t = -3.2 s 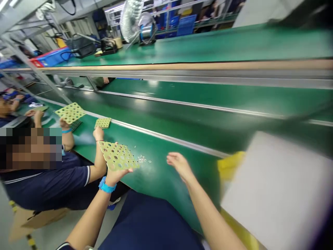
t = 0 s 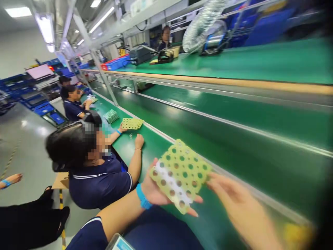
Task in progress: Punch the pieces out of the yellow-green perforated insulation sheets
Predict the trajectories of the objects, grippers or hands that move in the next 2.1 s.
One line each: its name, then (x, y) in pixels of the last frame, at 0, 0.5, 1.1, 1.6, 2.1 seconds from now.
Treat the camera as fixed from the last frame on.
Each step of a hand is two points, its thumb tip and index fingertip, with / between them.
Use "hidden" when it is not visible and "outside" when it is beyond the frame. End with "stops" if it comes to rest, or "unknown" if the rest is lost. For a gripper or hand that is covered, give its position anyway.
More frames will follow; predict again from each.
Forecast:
yellow-green perforated sheet: (180, 174) (181, 178) (193, 195) (197, 211) (198, 210)
left hand: (160, 159)/(197, 170) (162, 158)/(198, 175) (173, 165)/(213, 193) (183, 175)/(225, 215) (182, 173)/(227, 218)
right hand: (215, 184)/(212, 183) (225, 195)/(218, 184) (223, 197)/(217, 194) (201, 185)/(198, 182) (203, 185)/(198, 187)

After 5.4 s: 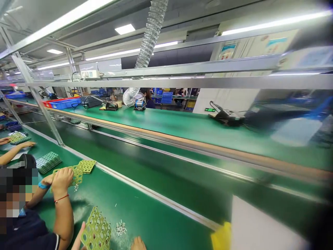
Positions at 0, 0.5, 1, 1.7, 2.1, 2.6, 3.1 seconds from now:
yellow-green perforated sheet: (97, 231) hidden hidden outside outside outside outside
right hand: (128, 238)/(130, 238) (131, 218)/(131, 220) (142, 228)/(142, 227) outside outside outside outside

